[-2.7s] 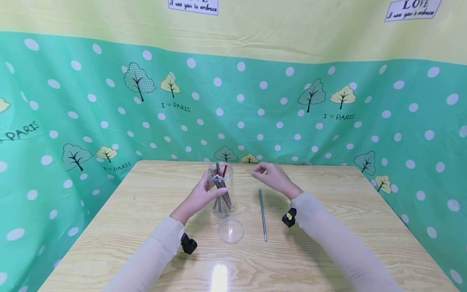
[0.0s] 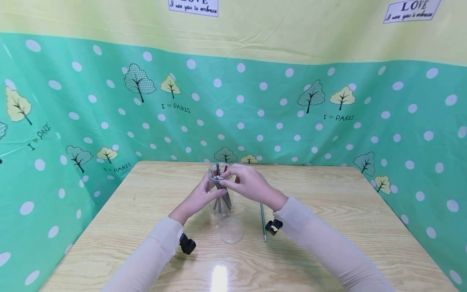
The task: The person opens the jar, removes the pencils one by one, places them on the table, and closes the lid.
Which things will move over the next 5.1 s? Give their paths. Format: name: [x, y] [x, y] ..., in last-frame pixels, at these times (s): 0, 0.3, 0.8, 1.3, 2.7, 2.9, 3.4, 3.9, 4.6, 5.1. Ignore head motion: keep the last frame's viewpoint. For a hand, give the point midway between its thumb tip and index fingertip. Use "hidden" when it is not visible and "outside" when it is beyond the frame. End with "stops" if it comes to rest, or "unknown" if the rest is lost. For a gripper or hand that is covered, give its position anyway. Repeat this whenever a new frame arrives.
black pencil: hidden hidden [226, 193] [227, 189] [227, 174] [228, 171] [230, 166] [234, 159] [241, 151] [252, 154]
right hand: [218, 183] [218, 182] [219, 179] [221, 172] [229, 151] [231, 148] [237, 141] [243, 136] [252, 130] [257, 130]

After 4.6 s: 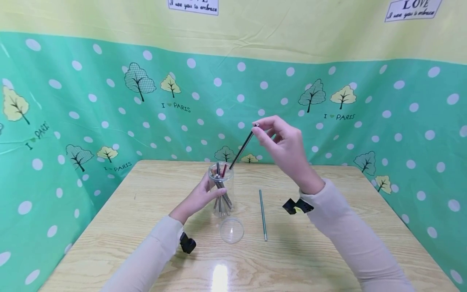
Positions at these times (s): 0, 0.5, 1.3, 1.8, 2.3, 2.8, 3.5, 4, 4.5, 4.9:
black pencil: [242, 150] [252, 153] [257, 164] [261, 174] [266, 185] [268, 197] [269, 209] [268, 213] stops
right hand: [252, 129] [257, 129] [257, 135] [258, 143] [260, 156] [263, 166] [264, 179] [263, 185] [262, 189] [261, 190]

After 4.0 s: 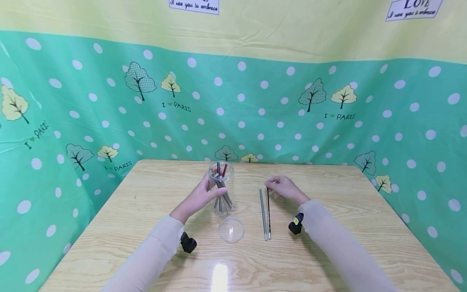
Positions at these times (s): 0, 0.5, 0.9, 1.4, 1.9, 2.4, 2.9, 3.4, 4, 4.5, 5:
right hand: [264, 184] [263, 188] [261, 190] [260, 191] [260, 190] [260, 191] [260, 190] [261, 185] [254, 180] [249, 178] [243, 175]

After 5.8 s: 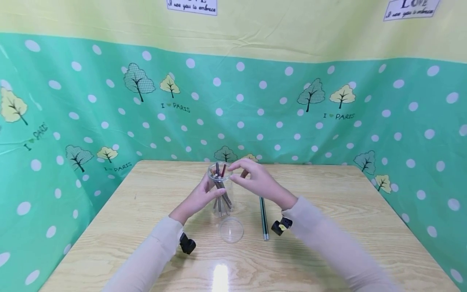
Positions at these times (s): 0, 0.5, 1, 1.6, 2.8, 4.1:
gray-green pencil: hidden hidden hidden hidden [222, 193] [223, 180]
right hand: [226, 176] [217, 181] [216, 181] [216, 182] [216, 179] [222, 161]

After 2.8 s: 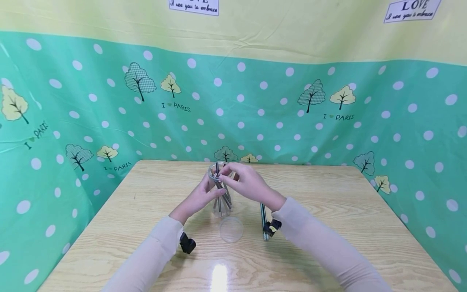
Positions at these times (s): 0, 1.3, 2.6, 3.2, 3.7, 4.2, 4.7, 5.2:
gray-green pencil: [223, 193] [224, 180] [235, 161] [241, 158] [251, 151] [261, 156] [265, 165] [268, 177]
right hand: [217, 179] [223, 161] [245, 140] [254, 137] [265, 131] [268, 133] [269, 136] [269, 144]

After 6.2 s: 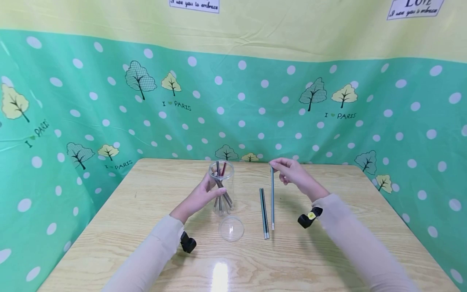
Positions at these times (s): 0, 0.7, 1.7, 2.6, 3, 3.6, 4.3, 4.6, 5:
gray-green pencil: [273, 200] [270, 211] stops
right hand: [268, 166] [266, 181] [263, 188] [263, 190] [263, 190] [262, 190] [263, 188] [263, 185] [255, 181]

